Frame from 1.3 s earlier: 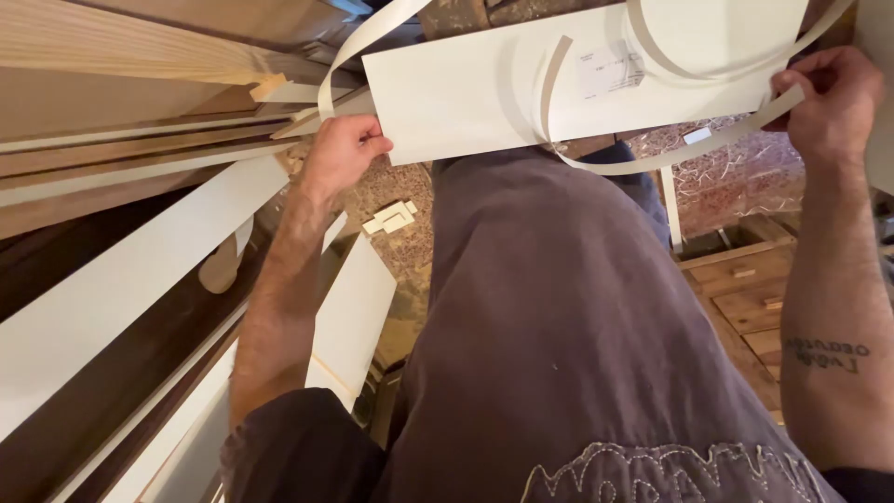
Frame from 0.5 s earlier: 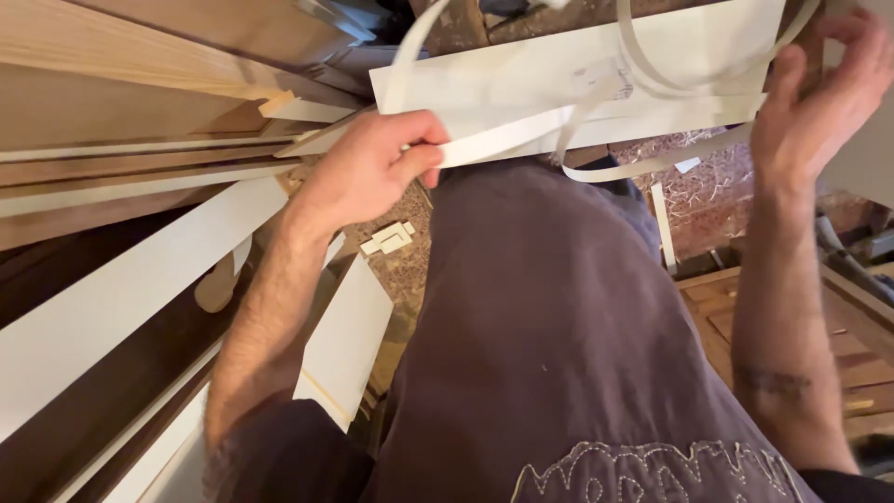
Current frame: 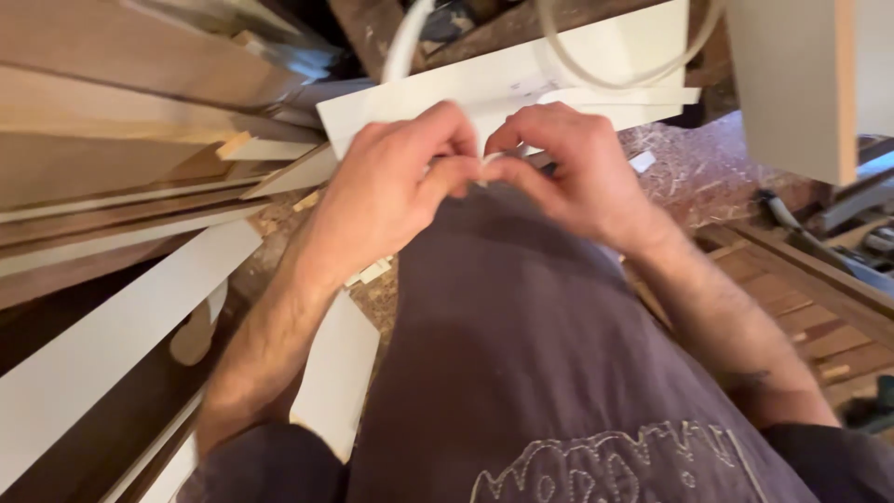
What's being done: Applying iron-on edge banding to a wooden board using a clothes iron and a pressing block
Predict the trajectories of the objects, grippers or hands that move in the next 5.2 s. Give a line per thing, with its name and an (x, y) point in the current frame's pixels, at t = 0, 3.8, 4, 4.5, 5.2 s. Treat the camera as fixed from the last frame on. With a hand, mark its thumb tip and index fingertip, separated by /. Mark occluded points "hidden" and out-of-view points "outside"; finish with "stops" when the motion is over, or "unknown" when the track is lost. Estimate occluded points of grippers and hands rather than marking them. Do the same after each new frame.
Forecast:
white edge banding strip: (538, 112) outside stops
short white edge banding offcut: (408, 39) (581, 210) (767, 212) hidden hidden
long white edge banding strip: hidden hidden hidden (548, 60) (645, 122)
left hand: (477, 164)/(460, 164) (407, 149)/(402, 137) (430, 154)/(439, 138) (574, 170)/(580, 127) (717, 126)/(680, 61)
right hand: (484, 166)/(496, 156) (567, 232)/(567, 222) (736, 237)/(722, 236) (735, 145)/(784, 84) (764, 217)/(757, 180)

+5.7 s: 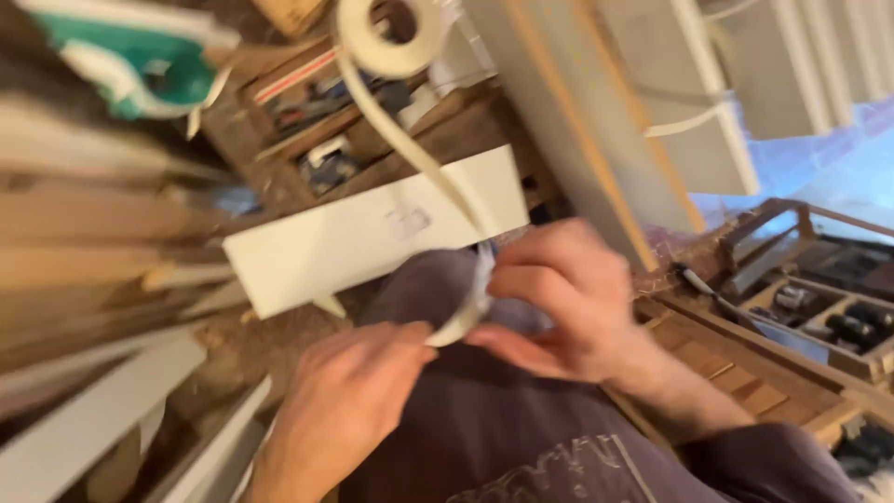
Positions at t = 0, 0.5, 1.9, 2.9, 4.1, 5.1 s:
long white edge banding strip: (475, 258) (412, 315) (393, 277) (361, 295) (352, 303) (438, 118)
curled white edge banding strip: (370, 105) (364, 166) (503, 142) (471, 162) (302, 188) (524, 47)
left hand: (427, 348)/(424, 351) (294, 378)/(277, 394) (257, 292)/(248, 299) (195, 307)/(187, 313) (382, 310)/(376, 305) outside
right hand: (471, 335)/(493, 286) (447, 309)/(445, 288) (531, 199)/(532, 205) (469, 235)/(492, 220) (387, 311)/(370, 274) (530, 207)/(515, 191)

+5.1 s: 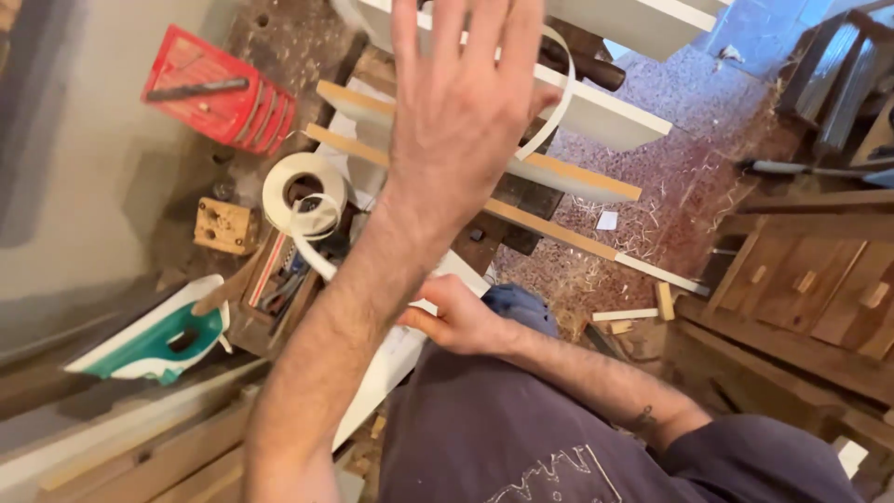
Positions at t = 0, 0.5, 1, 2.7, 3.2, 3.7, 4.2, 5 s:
long white edge banding strip: (328, 268) (383, 279) outside hidden outside outside (363, 464) (319, 445)
curled white edge banding strip: (314, 217) (256, 343) outside hidden (232, 443) (283, 382) (303, 385) (272, 372)
small piece of brown tape: hidden hidden outside hidden (269, 473) (343, 434) (366, 429) hidden
left hand: (577, 94)/(534, 14) (327, 287)/(319, 278) outside unknown
right hand: (397, 315)/(386, 306) (438, 235)/(463, 232) outside (387, 360)/(368, 345) (291, 488)/(241, 467) (306, 414)/(297, 414) (317, 401)/(326, 411) (317, 421)/(316, 390)

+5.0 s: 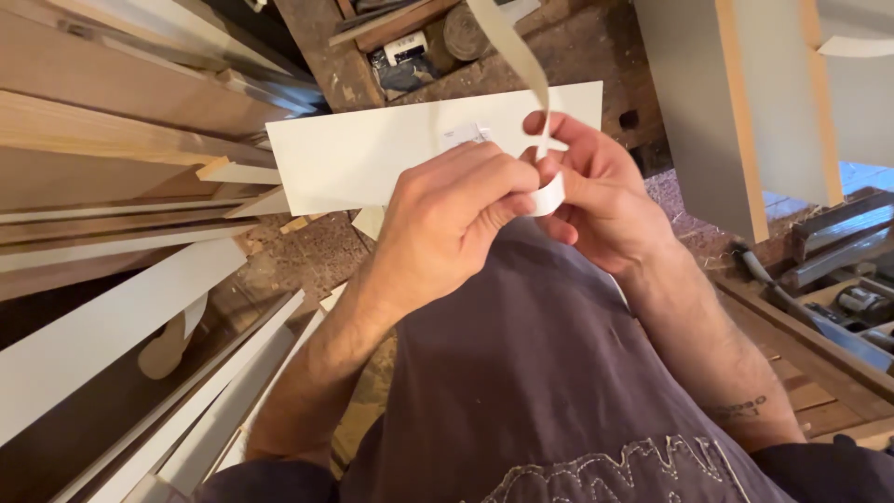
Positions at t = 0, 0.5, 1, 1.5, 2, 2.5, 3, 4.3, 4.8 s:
long white edge banding strip: (545, 198) (534, 174) (493, 251) (531, 234) (553, 234) (483, 199) (534, 254) (459, 253) (444, 244)
curled white edge banding strip: (520, 59) (547, 75) (553, 75) (549, 96) (472, 107) (645, 85) (517, 62) stops
small piece of brown tape: hidden hidden (524, 186) (557, 196) (572, 196) (491, 145) (563, 215) hidden hidden
left hand: (534, 190)/(523, 197) (521, 163)/(508, 179) (505, 182)/(507, 180) (540, 199)/(529, 196) (560, 189)/(548, 183) (478, 157)/(472, 163) (547, 214)/(550, 212) (463, 208)/(466, 218) (441, 200)/(440, 210)
right hand: (546, 169)/(524, 132) (526, 164)/(540, 117) (547, 155)/(544, 128) (562, 172)/(521, 158) (582, 196)/(559, 139) (742, 121)/(748, 93) (574, 207)/(568, 200) (572, 267)/(570, 262) (597, 254)/(606, 258)

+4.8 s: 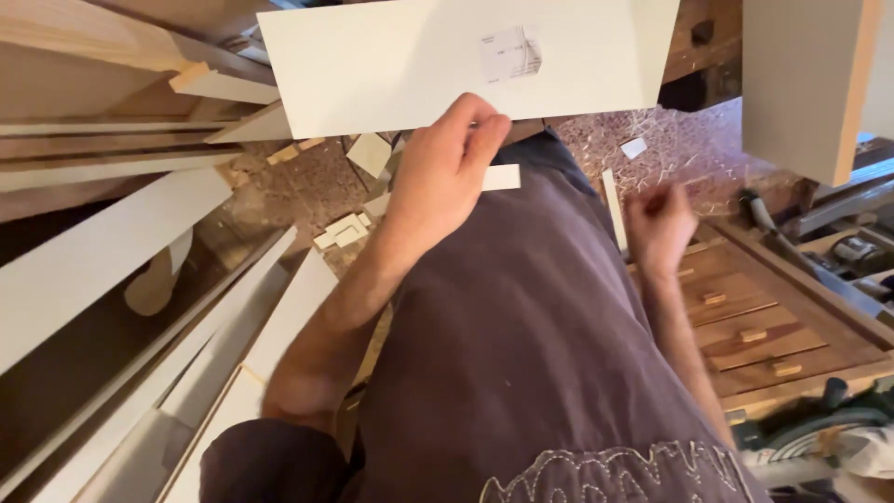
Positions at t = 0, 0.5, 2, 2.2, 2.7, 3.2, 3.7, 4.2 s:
long white edge banding strip: (500, 177) (581, 156) (486, 132) (484, 127) (459, 128) (480, 104) outside outside
left hand: (503, 119)/(495, 134) (535, 168)/(523, 171) (291, 105)/(273, 117) (290, 105)/(282, 113) (296, 105)/(282, 106) (288, 118)/(281, 123) outside/(849, 208) outside
right hand: (634, 194)/(644, 199) (648, 141)/(645, 147) (662, 79)/(672, 78) (663, 78)/(665, 78) (662, 77)/(666, 76) (687, 84)/(701, 73) outside outside

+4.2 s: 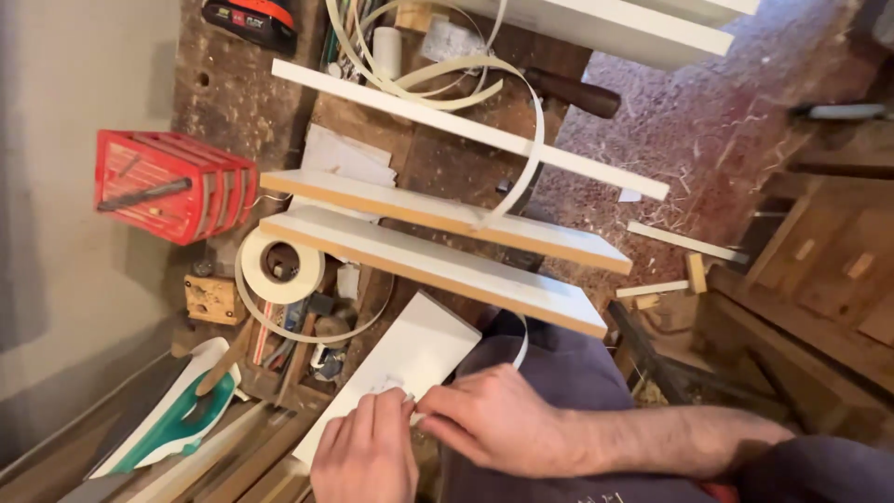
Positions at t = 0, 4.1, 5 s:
long white edge banding strip: (520, 352) outside (216, 273)
left hand: (407, 404)/(396, 403) outside (252, 447)/(253, 431)
right hand: (423, 424)/(434, 422) outside (262, 300)/(281, 309)

